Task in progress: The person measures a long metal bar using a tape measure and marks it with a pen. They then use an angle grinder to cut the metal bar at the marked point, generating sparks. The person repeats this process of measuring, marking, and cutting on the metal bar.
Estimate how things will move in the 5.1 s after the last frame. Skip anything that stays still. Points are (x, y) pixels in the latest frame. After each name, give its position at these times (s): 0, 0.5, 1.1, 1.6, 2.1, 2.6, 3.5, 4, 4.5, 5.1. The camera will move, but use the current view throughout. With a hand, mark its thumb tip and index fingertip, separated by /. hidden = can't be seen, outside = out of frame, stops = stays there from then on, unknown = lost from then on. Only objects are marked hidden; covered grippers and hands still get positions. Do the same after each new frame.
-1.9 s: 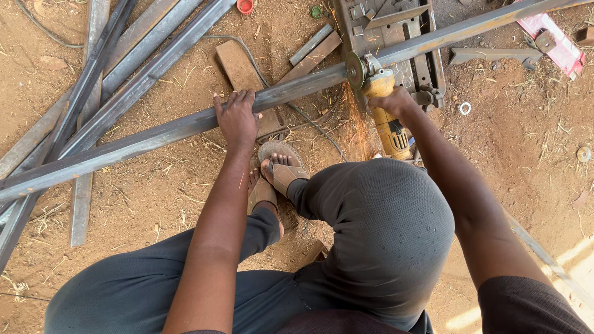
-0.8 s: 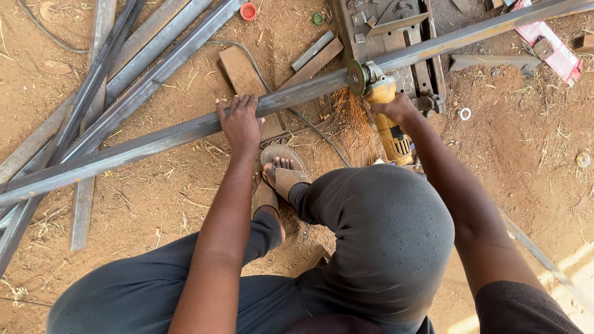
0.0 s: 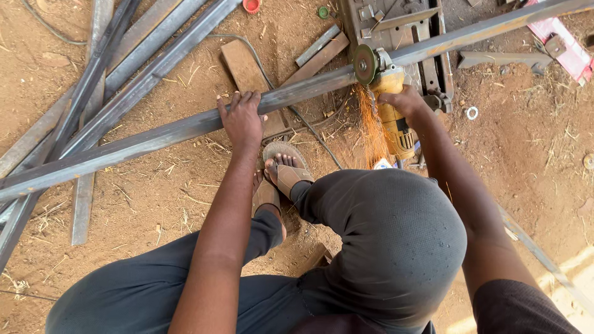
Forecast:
right hand: (380, 102)/(381, 97) (380, 103)/(384, 97) (379, 106)/(382, 102) (381, 105)/(387, 101) (379, 105)/(394, 99) (381, 103)/(391, 101) (381, 102)/(396, 98) (381, 96)/(392, 96) stops

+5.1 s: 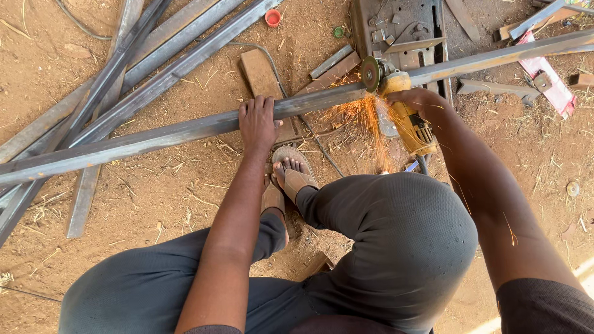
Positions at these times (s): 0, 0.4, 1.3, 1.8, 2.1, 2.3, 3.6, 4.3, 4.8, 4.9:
yellow angle grinder: (404, 109) (404, 116) (399, 128) (400, 128) (400, 131) (400, 130) (400, 134) (409, 118) (404, 110) (403, 109)
left hand: (281, 129)/(270, 97) (273, 125)/(269, 97) (272, 129)/(268, 94) (270, 128)/(269, 93) (274, 128)/(269, 95) (274, 128)/(269, 95) (275, 125)/(271, 97) (266, 128)/(258, 109) stops
right hand: (387, 101)/(395, 105) (389, 114)/(405, 109) (387, 126)/(392, 128) (386, 125)/(394, 128) (389, 129)/(397, 128) (389, 127)/(396, 128) (385, 134)/(394, 134) (396, 115)/(404, 111) (389, 103)/(406, 99) (388, 100)/(407, 97)

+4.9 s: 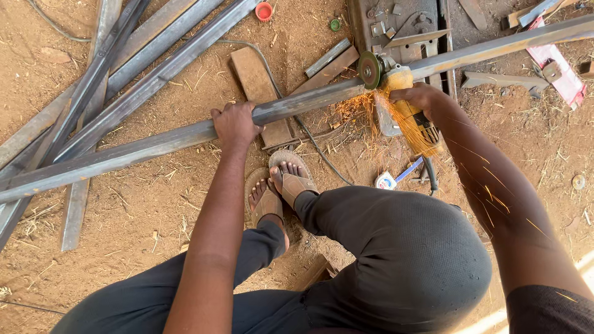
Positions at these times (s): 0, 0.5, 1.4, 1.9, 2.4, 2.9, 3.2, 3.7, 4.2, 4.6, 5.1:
yellow angle grinder: (407, 108) (406, 104) (407, 101) (407, 103) (410, 102) (409, 97) (410, 100) (410, 99) (412, 104) (427, 130) (421, 97)
shorter steel angle bar section: (182, 137) (182, 136) (182, 136) (182, 136) (183, 136) (183, 138) (183, 138) (177, 140) (159, 145) (71, 114) (31, 110)
left hand: (260, 130)/(254, 111) (260, 130)/(254, 113) (260, 129)/(254, 111) (260, 129)/(253, 112) (260, 129)/(254, 113) (261, 130)/(255, 114) (261, 131)/(254, 114) (261, 129)/(256, 114) (255, 129)/(252, 114) (185, 31)/outside (389, 143)/(384, 129)
right hand: (390, 100)/(410, 95) (392, 98)/(389, 98) (390, 98)/(396, 98) (390, 99)/(400, 102) (397, 101)/(396, 98) (387, 91)/(393, 100) (389, 96)/(394, 102) (387, 95)/(391, 100) (405, 96)/(401, 97) (426, 129)/(419, 126) (426, 94)/(413, 90)

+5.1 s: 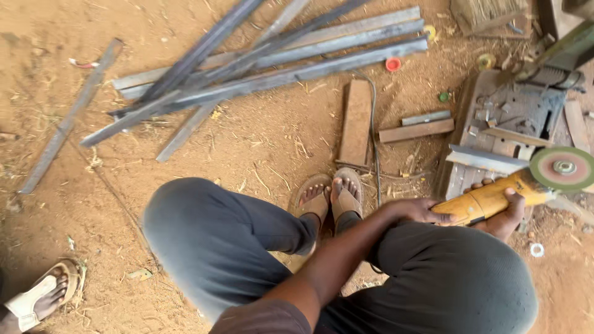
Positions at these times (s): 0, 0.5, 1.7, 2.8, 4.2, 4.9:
yellow angle grinder: (501, 195) (450, 213) outside (536, 300) outside outside
long steel angle bar: (490, 161) (490, 161) (490, 161) (573, 156) (376, 120) (376, 120)
white and blue tape measure: (423, 253) (423, 253) (423, 253) (423, 253) (423, 253) (475, 251)
left hand: (448, 220)/(446, 208) (441, 227)/(442, 209) (428, 231)/(425, 224) (499, 164)/(503, 154) (388, 234)/(388, 214) (439, 212)/(444, 192)
right hand: (511, 192)/(499, 184) (491, 196)/(485, 189) (556, 313)/(558, 317) (517, 299)/(516, 322) (455, 295)/(470, 309) (496, 274)/(482, 259)

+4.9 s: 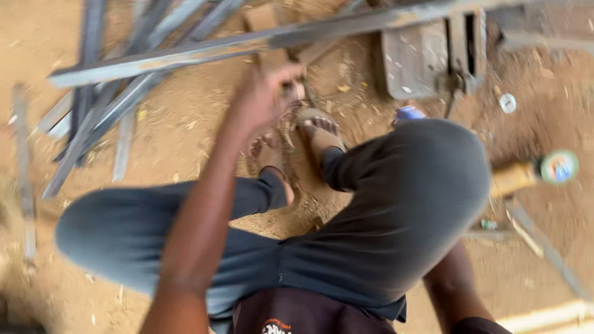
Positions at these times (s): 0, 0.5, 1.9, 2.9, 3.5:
long steel angle bar: (297, 34) (297, 34) (297, 34) (255, 54) (214, 57)
white and blue tape measure: (408, 116) (228, 15) (320, 60) (494, 13) (389, 26)
right hand: (418, 125)/(410, 119) (184, 54)/(146, 1) (296, 64)/(301, 59) (475, 18)/(488, 16) (367, 38)/(378, 36)

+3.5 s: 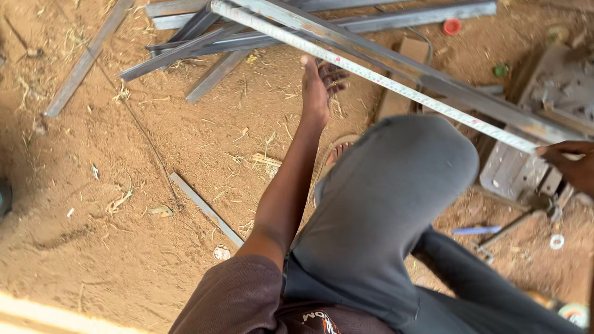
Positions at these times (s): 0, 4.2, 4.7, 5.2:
white and blue tape measure: (552, 154) hidden (531, 131) (534, 133)
small marking pen: hidden (486, 99) (495, 103) (508, 81)
left hand: (310, 59)/(332, 61) (490, 100)/(493, 96) (495, 96)/(501, 94) (510, 79)/(513, 77)

